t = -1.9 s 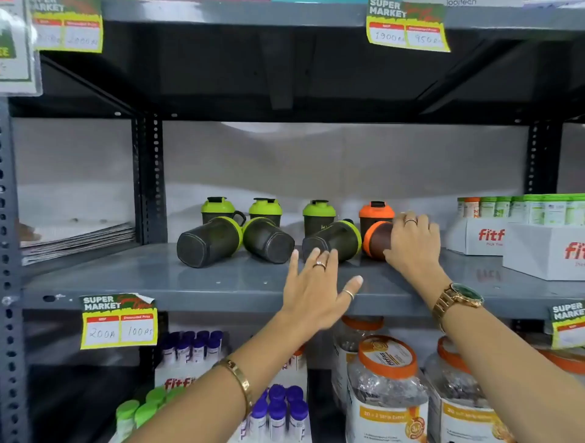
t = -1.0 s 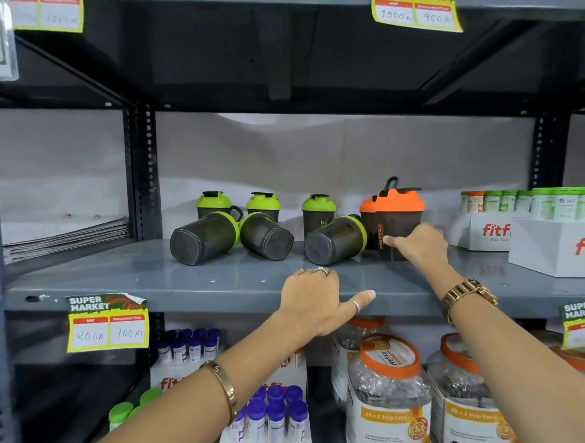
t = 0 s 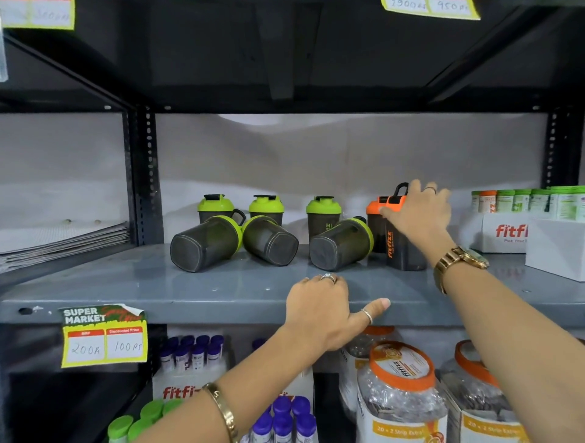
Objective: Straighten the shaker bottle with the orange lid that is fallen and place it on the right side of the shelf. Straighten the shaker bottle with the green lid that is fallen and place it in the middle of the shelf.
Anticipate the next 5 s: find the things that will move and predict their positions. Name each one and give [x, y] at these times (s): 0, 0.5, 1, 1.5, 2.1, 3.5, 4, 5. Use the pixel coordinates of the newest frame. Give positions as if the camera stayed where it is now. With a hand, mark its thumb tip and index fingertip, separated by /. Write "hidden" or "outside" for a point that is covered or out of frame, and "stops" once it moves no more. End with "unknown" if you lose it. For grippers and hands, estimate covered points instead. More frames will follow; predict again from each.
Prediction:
black shaker bottle with green lid: [341, 244] [341, 244] [341, 244] [341, 244] [331, 239] [332, 232] stops
left hand: [385, 302]/[339, 293] [387, 303]/[341, 295] [387, 306]/[340, 292] [347, 306]/[315, 265] [321, 314]/[290, 296] [322, 316]/[294, 297] stops
right hand: [383, 204]/[418, 188] [399, 210]/[409, 200] [406, 207]/[413, 189] [350, 208]/[367, 215] [316, 224]/[339, 223] [330, 194]/[340, 182] [358, 193]/[333, 194] [333, 201]/[324, 192]

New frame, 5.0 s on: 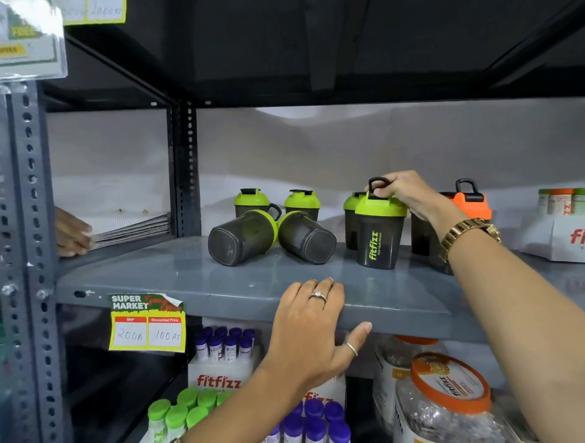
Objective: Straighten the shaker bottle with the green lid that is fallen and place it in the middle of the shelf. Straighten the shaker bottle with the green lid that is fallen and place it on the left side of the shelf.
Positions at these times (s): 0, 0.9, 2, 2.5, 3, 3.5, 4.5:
black shaker bottle with green lid: [306, 237] [306, 237] [303, 221] [301, 226] [300, 229] [309, 226] [297, 224]
left hand: [365, 320]/[336, 298] [326, 310]/[294, 293] [301, 310]/[272, 287] [300, 312]/[273, 288] [294, 311]/[262, 291] [294, 312]/[264, 288] [283, 311]/[257, 281]
right hand: [376, 197]/[365, 187] [350, 171]/[341, 173] [289, 226]/[314, 222] [278, 216]/[344, 192] [274, 187]/[308, 181] [311, 198]/[313, 190] [323, 184]/[318, 160]

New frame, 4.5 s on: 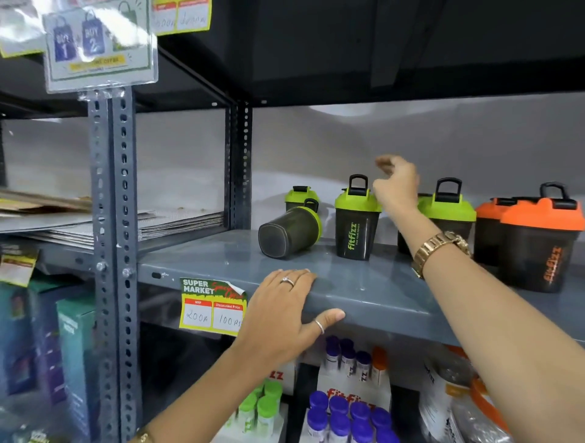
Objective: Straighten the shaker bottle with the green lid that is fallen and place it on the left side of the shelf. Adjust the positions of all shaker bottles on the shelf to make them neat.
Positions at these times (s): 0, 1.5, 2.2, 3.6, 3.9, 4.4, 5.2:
black shaker bottle with green lid: [290, 232] [291, 219] stops
left hand: [344, 310]/[314, 278] [291, 302]/[269, 262] [293, 301]/[266, 263] [293, 302]/[268, 270] [291, 302]/[269, 264] [296, 254]/[274, 222] [303, 239]/[285, 228]
right hand: [382, 185]/[377, 159] [280, 221]/[308, 189] [278, 178]/[301, 167] [321, 181]/[300, 165] [344, 173]/[325, 149] [339, 217]/[386, 184] [338, 235]/[383, 217]

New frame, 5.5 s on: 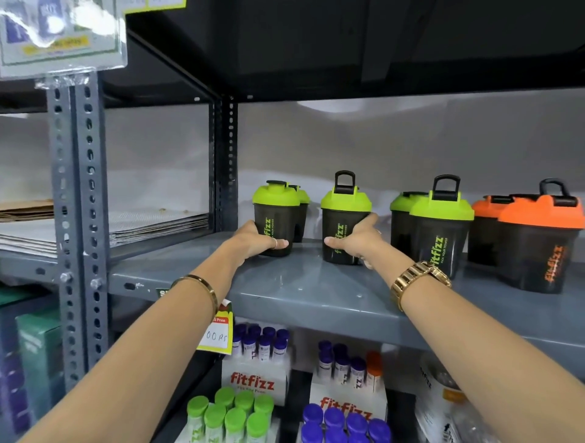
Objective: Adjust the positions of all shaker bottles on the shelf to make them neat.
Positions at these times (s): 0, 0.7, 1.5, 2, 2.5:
left hand: [289, 242]/[267, 230] [338, 218]/[313, 172] [458, 258]/[410, 215] [462, 258]/[415, 229] [476, 256]/[405, 223]
right hand: [325, 240]/[364, 220] [442, 221]/[455, 189] [501, 264]/[564, 228] [505, 264]/[570, 229] [499, 264]/outside

